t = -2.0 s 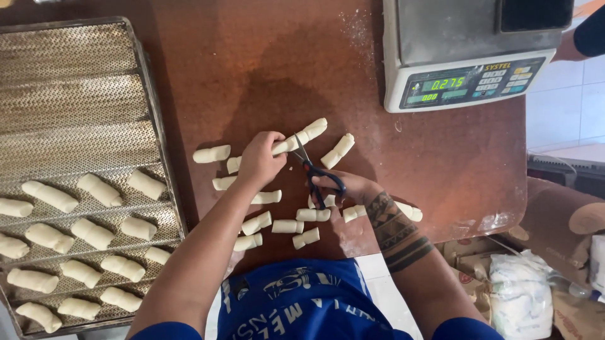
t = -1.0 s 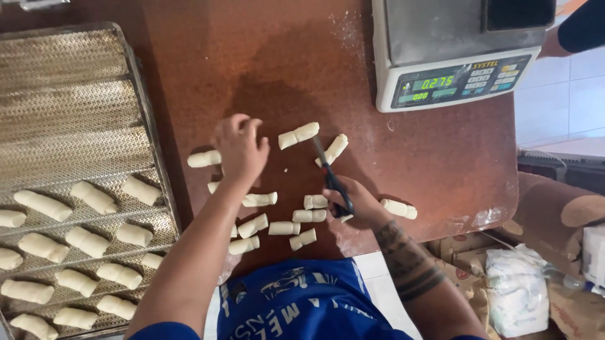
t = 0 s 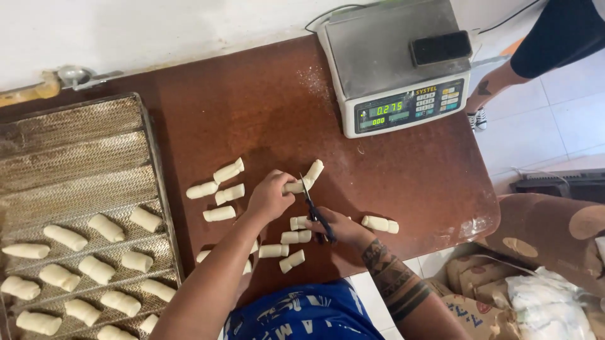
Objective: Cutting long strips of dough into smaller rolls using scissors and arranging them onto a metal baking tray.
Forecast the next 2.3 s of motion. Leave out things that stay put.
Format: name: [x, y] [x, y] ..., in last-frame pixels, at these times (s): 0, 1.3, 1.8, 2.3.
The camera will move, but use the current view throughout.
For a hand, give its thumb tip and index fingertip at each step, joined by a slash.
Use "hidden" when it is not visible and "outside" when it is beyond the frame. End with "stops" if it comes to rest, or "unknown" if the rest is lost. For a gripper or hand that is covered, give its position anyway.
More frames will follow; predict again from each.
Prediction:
dark-handled scissors: [315, 212] [437, 205] [368, 232] [284, 304]
right hand: [302, 224]/[310, 226] [425, 220]/[440, 214] [362, 250]/[379, 247] [281, 322]/[283, 299]

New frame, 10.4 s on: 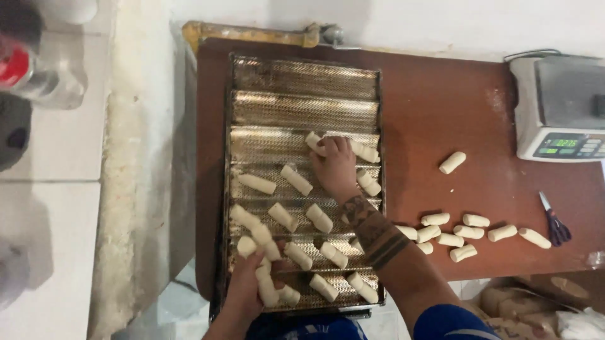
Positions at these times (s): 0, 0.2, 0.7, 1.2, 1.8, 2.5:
small dough roll: hidden [268, 222] [290, 162] [277, 149] stops
small dough roll: hidden [253, 236] [249, 240] [236, 248] [256, 166] [245, 143]
small dough roll: [267, 286] [270, 276] [265, 276] [252, 286] [248, 288] [231, 256]
left hand: [263, 242]/[276, 239] [263, 239]/[283, 232] [258, 240]/[272, 240] [240, 245]/[252, 230] [230, 247]/[251, 233] [218, 240]/[216, 222]
right hand: [314, 154]/[319, 146] [274, 220]/[273, 201] [283, 170]/[295, 164] [270, 156]/[282, 148] [252, 176]/[257, 181] [241, 221]/[245, 219]

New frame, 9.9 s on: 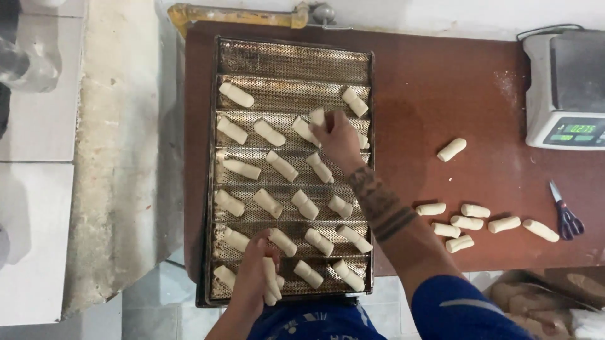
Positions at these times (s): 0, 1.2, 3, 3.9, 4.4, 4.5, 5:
small dough roll: [318, 118] [321, 100] stops
small dough roll: [270, 280] [264, 245] [281, 97] stops
small dough roll: hidden hidden hidden hidden [455, 200] [437, 208] [387, 130]
small dough roll: hidden hidden hidden hidden [449, 208] [436, 207] [325, 229]
small dough roll: hidden hidden hidden hidden [432, 236] [428, 236] [346, 248]
left hand: [260, 237]/[270, 231] [249, 233]/[252, 210] unknown
right hand: [312, 125]/[324, 122] [302, 129]/[310, 116] [428, 234]/[440, 219] [462, 233]/[462, 203] [453, 214]/[446, 199] [433, 219]/[428, 195] [386, 125]/[377, 122]

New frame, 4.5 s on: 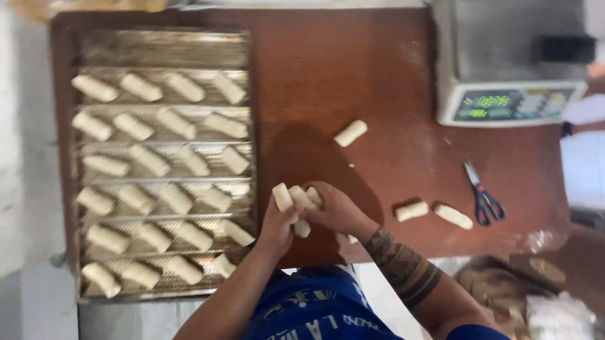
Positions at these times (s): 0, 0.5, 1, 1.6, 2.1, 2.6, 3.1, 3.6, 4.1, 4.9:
small dough roll: [313, 196] [242, 114] [220, 49] [226, 51] stops
small dough roll: hidden [183, 224] [132, 213] [174, 164] [173, 37] [183, 45] stops
small dough roll: [283, 196] [161, 228] [111, 218] [137, 177] [132, 203] [120, 194] [123, 148] [123, 44] [115, 50] [115, 50]
small dough roll: [301, 227] [183, 242] [124, 223] [139, 192] [127, 222] [109, 208] [101, 209] [100, 232] [54, 192] [60, 41]
left hand: [302, 200]/[294, 192] [182, 224]/[185, 210] [137, 213]/[146, 209] [150, 177]/[159, 167] [147, 202]/[156, 198] [111, 189]/[136, 181] [102, 192]/[133, 174] [123, 220]/[133, 201] [78, 189]/[73, 171] [91, 288]/[97, 280]
right hand: [302, 209]/[309, 183] [234, 109]/[236, 107] [217, 56]/[227, 48] [178, 172]/[185, 163] [176, 50]/[190, 58] [144, 123]/[144, 119] [115, 150]/[116, 144] [130, 50]/[136, 43] [96, 183]/[115, 184] [89, 52]/[93, 44]

